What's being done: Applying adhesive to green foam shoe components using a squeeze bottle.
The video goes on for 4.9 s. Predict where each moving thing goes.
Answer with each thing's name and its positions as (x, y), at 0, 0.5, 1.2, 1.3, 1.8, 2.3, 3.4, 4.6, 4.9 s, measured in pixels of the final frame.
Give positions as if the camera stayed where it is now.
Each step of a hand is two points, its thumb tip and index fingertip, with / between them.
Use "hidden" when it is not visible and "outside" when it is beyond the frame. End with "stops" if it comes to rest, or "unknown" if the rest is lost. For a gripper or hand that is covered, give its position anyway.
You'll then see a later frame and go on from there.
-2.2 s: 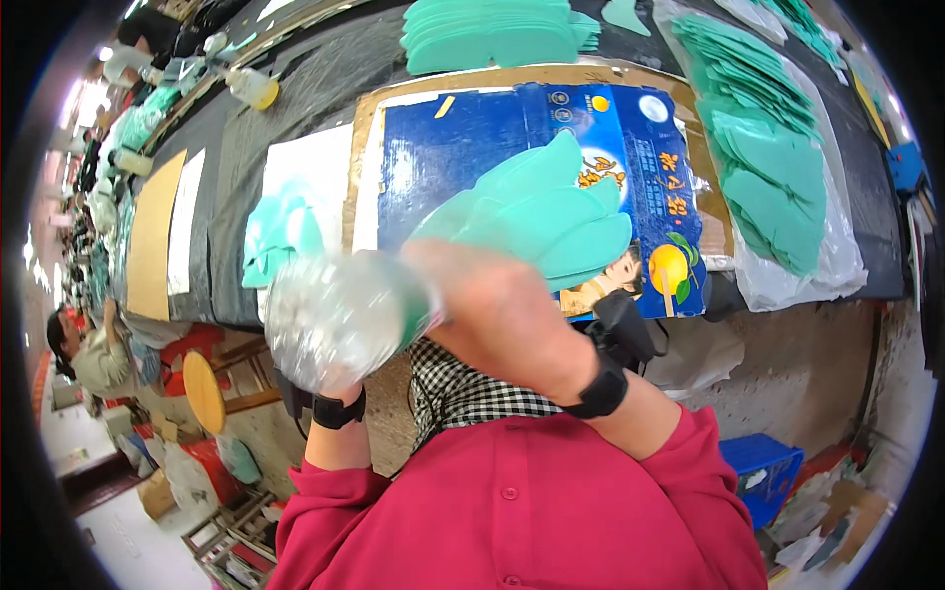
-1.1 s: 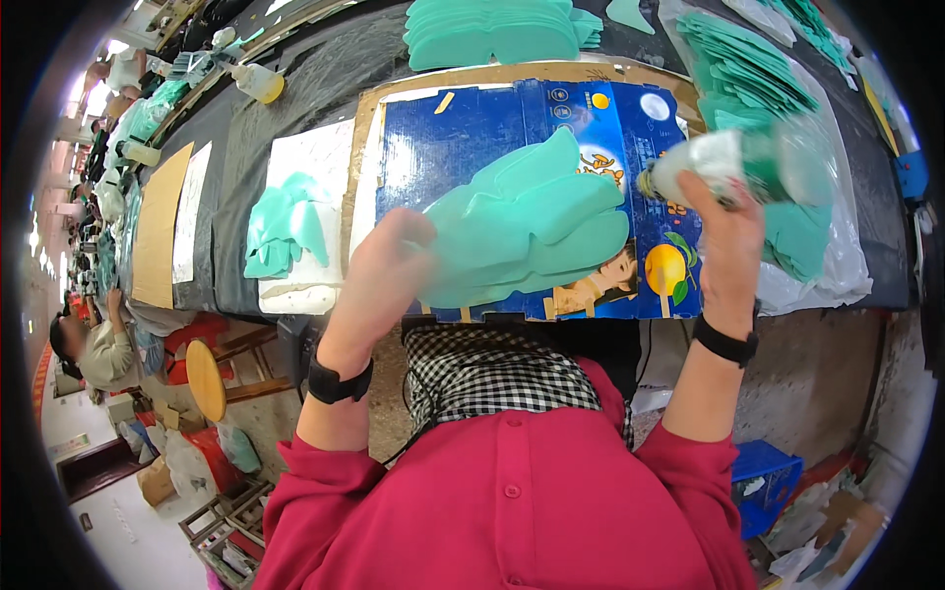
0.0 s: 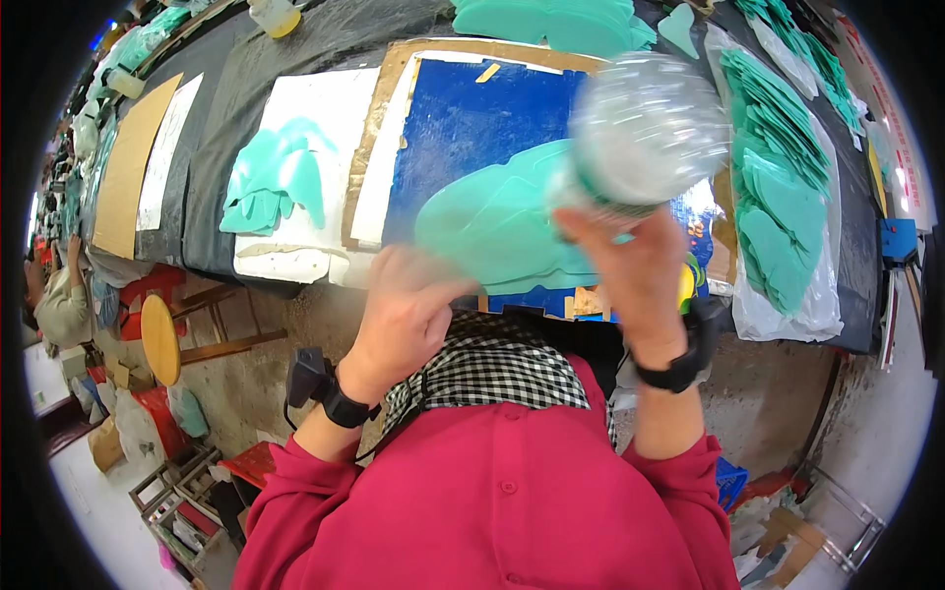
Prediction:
clear plastic glue bottle with green label: (638, 145) (520, 273) (657, 151) (639, 150) (707, 151) (588, 299) (684, 226) (782, 312) (809, 333)
green foam shoe piece: hidden hidden hidden hidden hidden hidden hidden (554, 7) outside
left hand: (427, 299)/(463, 287) (301, 279)/(308, 259) (361, 298)/(387, 275) (400, 305)/(436, 280) (438, 303)/(478, 278) (347, 280)/(357, 265) (361, 276)/(363, 268) (520, 38)/outside (541, 42)/outside
right hand: (556, 221)/(586, 180) (512, 284)/(506, 239) (543, 218)/(551, 186) (535, 216)/(547, 181) (630, 191)/(653, 166) (523, 284)/(536, 242) (591, 245)/(613, 211) (745, 305)/(774, 281) (781, 318)/(811, 293)

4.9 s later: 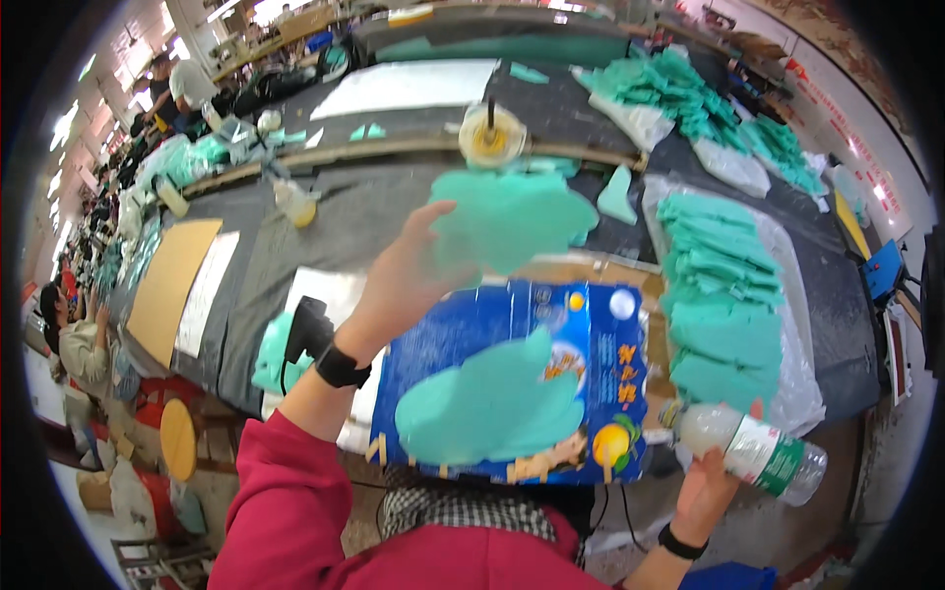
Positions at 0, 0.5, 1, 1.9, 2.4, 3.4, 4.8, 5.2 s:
clear plastic glue bottle with green label: (749, 448) (636, 360) (484, 339) (424, 356) (574, 374) (420, 384) (717, 387) (701, 369)
green foam shoe piece: (512, 217) (500, 404) (473, 412) (473, 412) (473, 412) (473, 412) hidden hidden
green foam shoe piece: hidden hidden hidden hidden hidden hidden (503, 408) (485, 394)
left hand: (470, 271)/(447, 211) (458, 418)/(458, 403) (431, 447)/(430, 431) (356, 439)/(354, 423) (342, 458)/(341, 443) (330, 437)/(326, 421) (444, 413)/(444, 389) (415, 421)/(439, 408)
right hand: (709, 448)/(753, 408) (557, 397)/(582, 358) (468, 396)/(483, 362) (405, 406)/(412, 375) (524, 411)/(535, 378) (429, 429)/(441, 400) (676, 406)/(687, 383) (670, 393)/(685, 358)

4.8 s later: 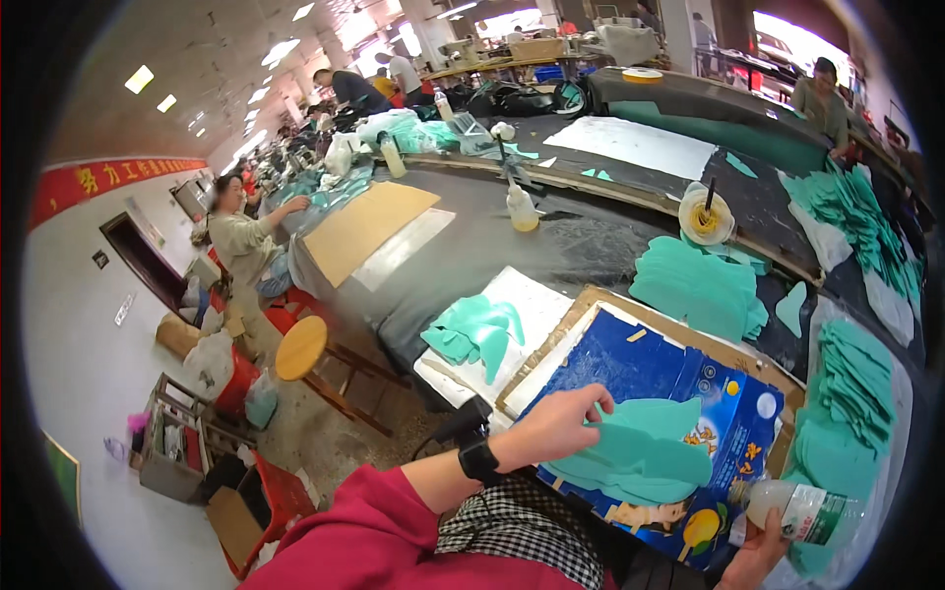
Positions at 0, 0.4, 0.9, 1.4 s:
clear plastic glue bottle with green label: (805, 513) (805, 481) (726, 384) (755, 410)
green foam shoe piece: (642, 447) (634, 429) (614, 440) (614, 440)
left hand: (593, 430)/(602, 410) (563, 427)/(589, 425) (547, 443)/(574, 436) (565, 451)/(579, 444)
right hand: (766, 519)/(784, 501) (772, 493)/(796, 469) (662, 416)/(677, 399) (711, 423)/(715, 416)

